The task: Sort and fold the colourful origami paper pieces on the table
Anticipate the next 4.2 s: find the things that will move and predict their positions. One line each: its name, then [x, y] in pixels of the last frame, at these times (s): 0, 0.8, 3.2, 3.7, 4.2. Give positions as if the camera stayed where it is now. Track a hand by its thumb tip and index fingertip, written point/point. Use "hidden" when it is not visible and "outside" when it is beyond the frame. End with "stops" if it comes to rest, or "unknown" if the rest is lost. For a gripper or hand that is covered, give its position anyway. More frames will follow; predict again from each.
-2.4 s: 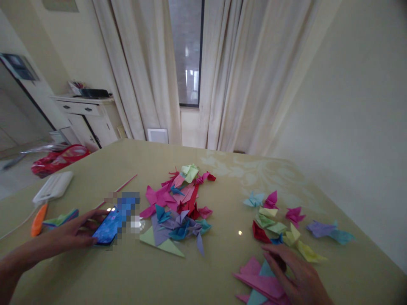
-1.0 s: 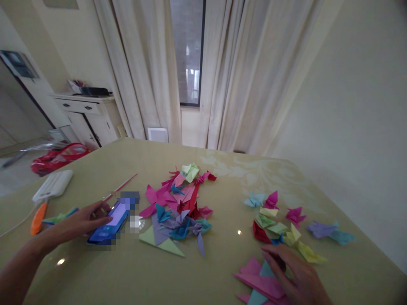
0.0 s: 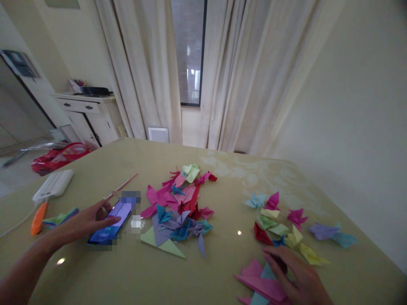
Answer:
left hand: [118, 218]/[111, 214] [116, 214]/[111, 214] [104, 235]/[109, 212] unknown

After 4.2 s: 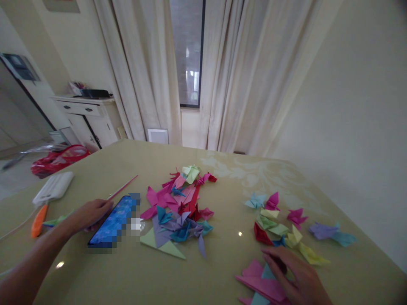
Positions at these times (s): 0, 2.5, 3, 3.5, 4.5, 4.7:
small dark pink origami: [205, 214] [205, 214] [205, 214] [205, 214] [229, 204] [262, 198]
left hand: [118, 202]/[108, 215] [128, 194]/[105, 214] [130, 195]/[105, 214] unknown
right hand: [268, 258]/[261, 252] [270, 258]/[264, 253] [270, 258]/[263, 254] [270, 259]/[264, 253] [270, 200]/[267, 195] [258, 207]/[257, 191]

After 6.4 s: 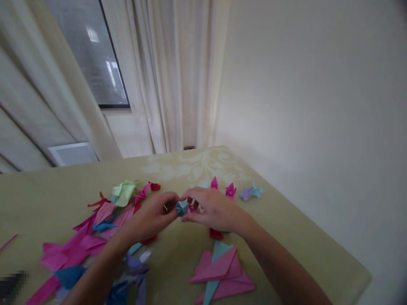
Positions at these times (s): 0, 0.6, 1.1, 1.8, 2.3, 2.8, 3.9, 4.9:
small teal origami: [182, 208] [189, 221] [197, 227] stops
small red origami: hidden [153, 230] [182, 210] [197, 216] stops
light green origami pinwheel: [124, 191] [124, 191] [124, 191] [134, 191] [147, 180] [200, 173] [204, 161] hidden
light green origami crane: hidden hidden hidden hidden [132, 209] hidden [147, 199] [175, 192]
left hand: [181, 210]/[180, 212] [142, 240]/[149, 231] [181, 206]/[182, 211] [129, 188]/[132, 191] [143, 179]/[143, 178] [160, 193]/[159, 183] [156, 187]/[151, 188] [172, 184]/[172, 188]
right hand: [182, 216]/[183, 203] [198, 219]/[197, 219] [183, 210]/[184, 209] [206, 213]/[208, 212] [184, 202]/[181, 188] [206, 176]/[206, 177] [213, 165]/[211, 164] [177, 189]/[180, 188]

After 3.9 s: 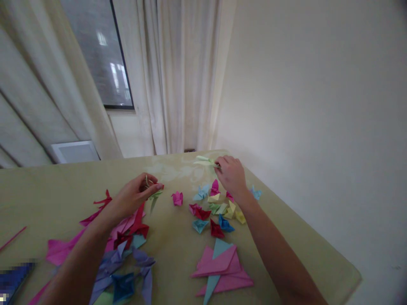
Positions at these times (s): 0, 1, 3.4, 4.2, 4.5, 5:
light green origami pinwheel: [207, 162] hidden [195, 173] stops
light green origami crane: [154, 195] [181, 190] [187, 183] [191, 180] [186, 184] [187, 190]
red folded paper triangle: [139, 218] hidden hidden hidden [142, 207] [144, 206]
left hand: [163, 183]/[157, 185] [179, 181]/[177, 186] [181, 190]/[180, 190] [170, 188]/[166, 188] [139, 210]/[139, 206] [141, 209]/[139, 208]
right hand: [215, 166]/[214, 165] [184, 186]/[186, 186] [192, 175]/[194, 169] [189, 178]/[187, 179] [186, 185]/[185, 187] [191, 188]/[182, 186]

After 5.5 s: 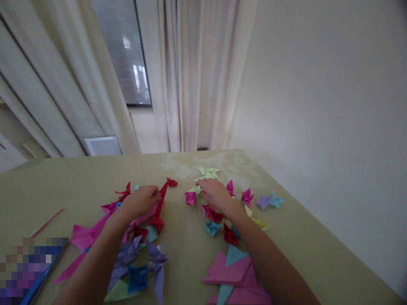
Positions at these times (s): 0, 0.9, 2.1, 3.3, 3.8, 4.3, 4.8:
red folded paper triangle: [161, 199] [182, 171] [244, 288] hidden hidden [206, 284] [209, 294]
pink folded paper triangle: [146, 214] [176, 188] [269, 264] [236, 285] [236, 292] [220, 293] [227, 299]
stack of pink and teal paper triangles: [233, 274] [233, 274] [233, 274] [234, 292] [235, 295] [223, 296] outside
lavender origami crane: [157, 261] [157, 261] [157, 261] [157, 261] [157, 261] [157, 261] [159, 249]
left hand: [158, 195]/[155, 201] [183, 180]/[179, 177] [246, 304]/[246, 247] [203, 285]/[222, 274] [209, 291]/[220, 286] [190, 287]/[206, 258] [158, 242]/[162, 248]
right hand: [203, 190]/[196, 186] [196, 179]/[193, 179] [268, 257]/[272, 231] outside/[225, 259] outside/[236, 284] [231, 302]/[227, 285] outside/[223, 277]

